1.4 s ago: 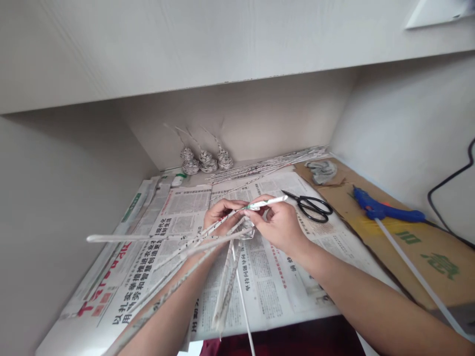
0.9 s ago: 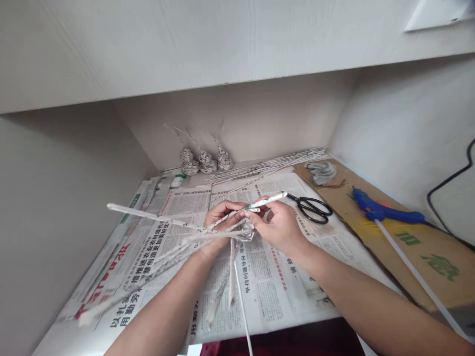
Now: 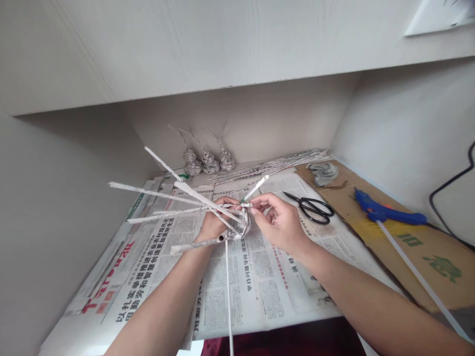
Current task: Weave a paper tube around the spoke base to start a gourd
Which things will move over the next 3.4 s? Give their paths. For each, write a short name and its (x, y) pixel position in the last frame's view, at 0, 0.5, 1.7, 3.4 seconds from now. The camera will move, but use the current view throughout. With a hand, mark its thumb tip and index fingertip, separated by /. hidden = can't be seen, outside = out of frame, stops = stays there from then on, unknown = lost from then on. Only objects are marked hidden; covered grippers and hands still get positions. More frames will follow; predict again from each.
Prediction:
woven paper-tube base with spokes: (235, 223) (236, 223) (230, 221) (240, 238)
blue hot glue gun: (384, 212) (384, 212) (379, 217) (311, 250)
left hand: (241, 208)/(238, 206) (241, 210)/(239, 207) (233, 208)/(231, 203) (249, 223)/(250, 218)
right hand: (255, 211)/(252, 205) (256, 212)/(253, 209) (359, 196)/(349, 189) (318, 266)/(297, 252)

